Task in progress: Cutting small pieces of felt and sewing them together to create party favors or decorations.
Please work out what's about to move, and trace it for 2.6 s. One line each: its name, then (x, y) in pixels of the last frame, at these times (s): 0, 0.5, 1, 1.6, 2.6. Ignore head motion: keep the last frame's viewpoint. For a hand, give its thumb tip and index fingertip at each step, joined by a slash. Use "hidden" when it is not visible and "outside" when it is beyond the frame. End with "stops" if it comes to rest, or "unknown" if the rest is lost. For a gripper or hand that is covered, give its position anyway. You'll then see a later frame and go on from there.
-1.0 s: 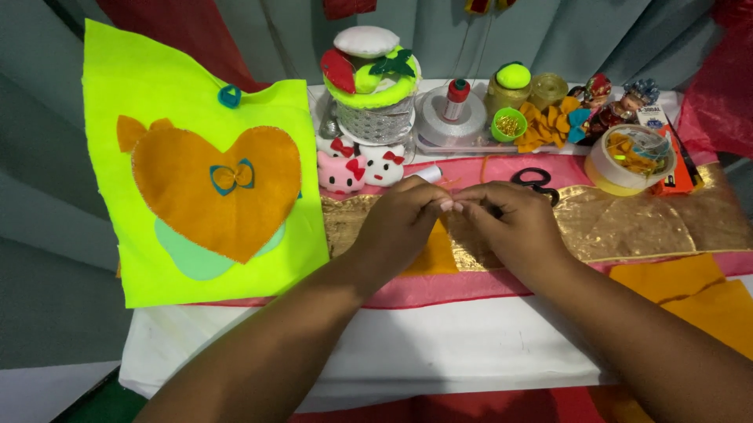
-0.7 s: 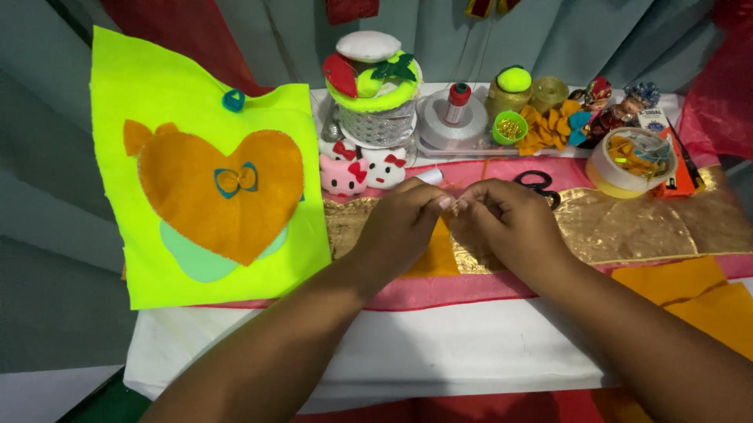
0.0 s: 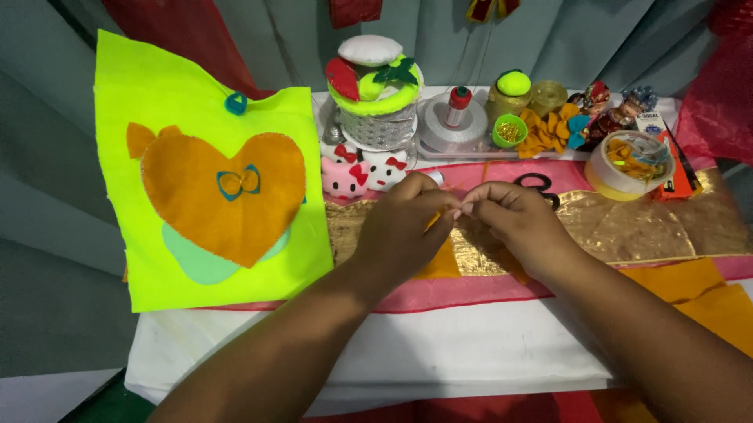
sewing needle with orange thread: (460, 207) (457, 207) (454, 217) (450, 222) (469, 196)
left hand: (451, 212)/(458, 207) (446, 207)/(455, 205) (452, 213)/(443, 221) (443, 226)/(439, 223) (457, 203)/(464, 205)
right hand: (469, 211)/(458, 209) (466, 209)/(456, 207) (470, 214)/(459, 214) (466, 225)/(462, 226) (484, 192)/(478, 193)

